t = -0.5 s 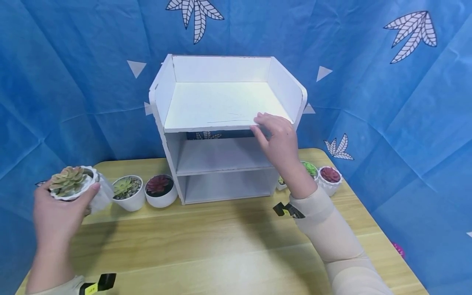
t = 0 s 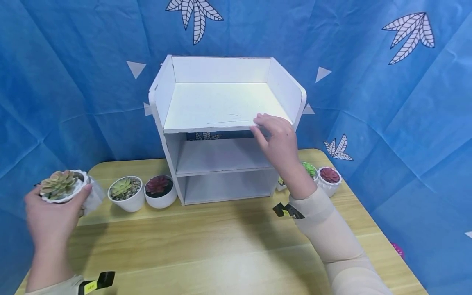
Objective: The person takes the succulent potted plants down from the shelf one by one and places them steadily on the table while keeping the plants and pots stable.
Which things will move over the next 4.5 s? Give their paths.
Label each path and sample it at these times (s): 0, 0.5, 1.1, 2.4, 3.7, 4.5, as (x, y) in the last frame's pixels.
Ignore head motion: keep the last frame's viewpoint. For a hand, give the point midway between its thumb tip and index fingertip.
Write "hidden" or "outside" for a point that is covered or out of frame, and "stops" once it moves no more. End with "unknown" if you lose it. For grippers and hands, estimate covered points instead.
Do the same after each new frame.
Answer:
green-brown succulent in white textured pot: (68, 190) (71, 193) (74, 195) (87, 201) (90, 205) (90, 204)
left hand: (58, 187) (62, 189) (63, 191) (76, 198) (78, 200) (80, 203)

